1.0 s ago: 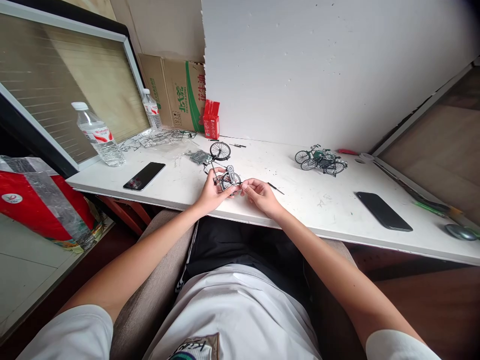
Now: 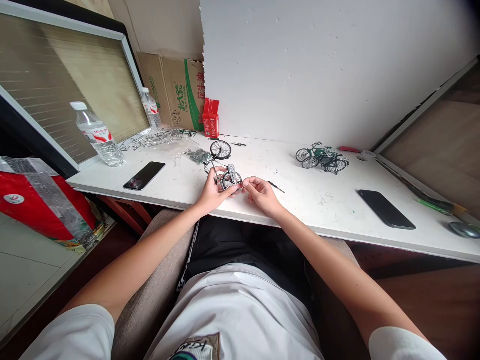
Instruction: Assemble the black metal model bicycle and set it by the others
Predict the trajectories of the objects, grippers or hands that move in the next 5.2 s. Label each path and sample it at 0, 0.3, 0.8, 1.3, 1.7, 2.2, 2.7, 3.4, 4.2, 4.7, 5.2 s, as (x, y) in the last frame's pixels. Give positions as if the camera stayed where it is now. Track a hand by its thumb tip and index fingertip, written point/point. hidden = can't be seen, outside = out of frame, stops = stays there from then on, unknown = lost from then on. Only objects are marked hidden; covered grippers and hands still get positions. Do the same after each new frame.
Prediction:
black metal model bicycle: (224, 169) (224, 168) (224, 168) (228, 168) (237, 171) stops
left hand: (240, 187)/(226, 173) (239, 187)/(226, 172) (240, 187)/(226, 172) (244, 182)/(228, 170) (253, 179)/(239, 170) (253, 181)/(239, 172) (256, 185)/(240, 172) (255, 184)/(240, 172) (257, 187)/(239, 173) (257, 187)/(239, 172) (258, 191)/(241, 173)
right hand: (244, 182)/(242, 186) (244, 181)/(242, 187) (245, 182)/(243, 186) (251, 174)/(248, 177) (255, 173)/(255, 177) (252, 176)/(251, 179) (252, 177)/(252, 180) (253, 177)/(251, 179) (252, 178)/(252, 180) stops

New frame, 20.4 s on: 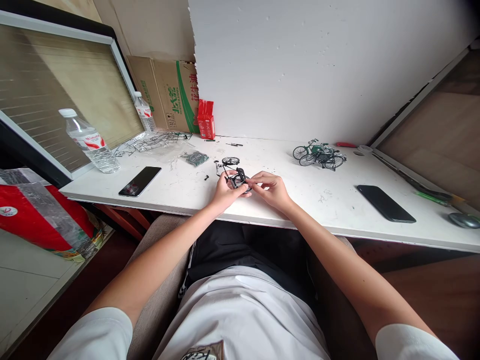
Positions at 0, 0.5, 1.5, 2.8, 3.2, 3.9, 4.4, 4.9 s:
small black screwdriver: hidden hidden hidden (272, 182) (272, 165) (256, 173) stops
right hand: (250, 184)/(245, 182) (249, 185)/(245, 183) (248, 185)/(245, 182) (271, 181)/(270, 184) (267, 166)/(266, 166) (260, 172)/(258, 171) (259, 173)/(256, 173) (257, 175)/(254, 171)

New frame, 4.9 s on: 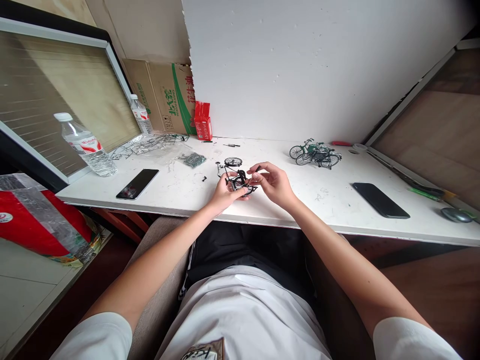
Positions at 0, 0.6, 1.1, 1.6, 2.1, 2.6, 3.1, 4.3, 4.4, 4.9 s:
black metal model bicycle: (237, 175) (237, 175) (238, 176) (228, 170) stops
small black screwdriver: (252, 174) (254, 175) (255, 178) (250, 180) (248, 181) (249, 181) (249, 182) (246, 182) stops
left hand: (251, 188)/(237, 176) (252, 189)/(237, 176) (253, 191)/(238, 177) (244, 186)/(231, 171) (241, 186)/(230, 174) stops
right hand: (253, 175)/(251, 171) (256, 173)/(253, 170) (253, 176)/(257, 173) (254, 181)/(250, 181) (251, 182)/(253, 188) (252, 180)/(257, 187) (252, 183)/(251, 184) (251, 186)/(245, 186) stops

